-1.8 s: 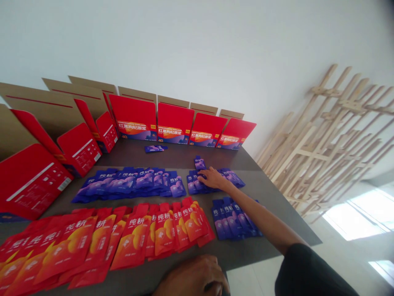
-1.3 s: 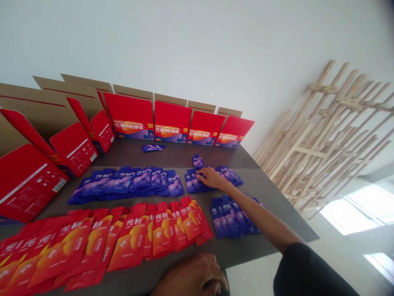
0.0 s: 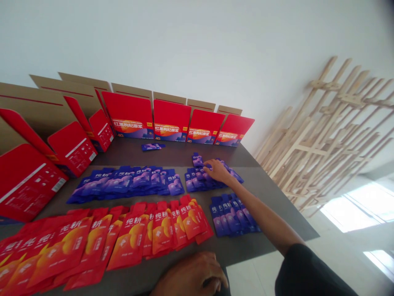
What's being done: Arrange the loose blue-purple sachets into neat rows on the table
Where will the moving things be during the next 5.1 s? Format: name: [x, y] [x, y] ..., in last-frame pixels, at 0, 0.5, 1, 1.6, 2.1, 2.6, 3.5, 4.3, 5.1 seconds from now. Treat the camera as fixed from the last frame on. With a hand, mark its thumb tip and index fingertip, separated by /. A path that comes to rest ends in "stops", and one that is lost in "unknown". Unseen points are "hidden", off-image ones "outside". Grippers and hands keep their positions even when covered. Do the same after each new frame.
blue-purple sachet: hidden hidden hidden hidden [210, 167] [210, 167] [204, 165] [212, 163] [203, 161]
right hand: [205, 168]/[204, 165] [199, 175]/[208, 168] [205, 173]/[214, 175] [200, 173]/[199, 170] [201, 180]/[199, 172] [201, 181]/[200, 174] [205, 170]/[204, 166] [215, 164]/[214, 168] [203, 160]/[201, 163]

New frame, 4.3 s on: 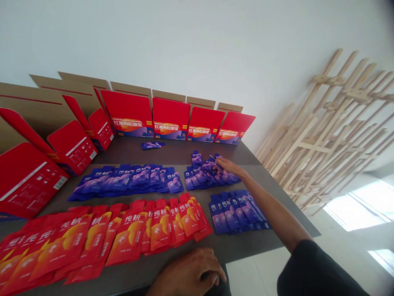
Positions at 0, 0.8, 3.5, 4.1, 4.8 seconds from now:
blue-purple sachet: [196, 158] [194, 157] [162, 158] hidden hidden
blue-purple sachet: [211, 161] [202, 159] [171, 156] stops
left hand: [212, 277]/[226, 287] [212, 278]/[226, 286] [186, 269]/[188, 276] [173, 164]/[178, 158] [171, 166]/[172, 154]
right hand: [214, 162]/[214, 166] [202, 158]/[201, 161] [173, 154]/[178, 150] [197, 155]/[189, 153] [187, 157]/[182, 156]

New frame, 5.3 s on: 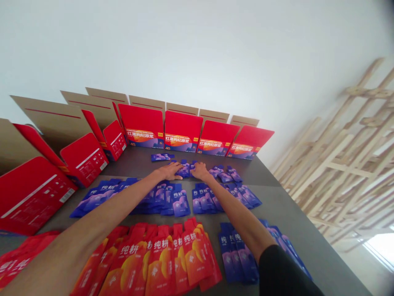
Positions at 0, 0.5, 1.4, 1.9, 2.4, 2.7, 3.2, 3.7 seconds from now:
blue-purple sachet: [214, 173] [214, 173] [213, 171] [197, 169] stops
blue-purple sachet: [224, 175] [224, 175] [224, 175] [224, 175] [225, 176] [220, 173] [214, 167] [204, 168]
left hand: [181, 179]/[184, 168] [182, 179]/[186, 170] [186, 178]/[191, 170] [186, 178]/[190, 171] [170, 162]/[169, 159] [176, 176]/[180, 166] [177, 175]/[181, 169] [183, 178]/[189, 167]
right hand: [192, 170]/[195, 167] [189, 173]/[194, 167] [204, 171]/[210, 167] [195, 170]/[196, 165] [212, 175]/[218, 173] [210, 174]/[212, 168] [208, 171]/[216, 165] [199, 170]/[205, 163]

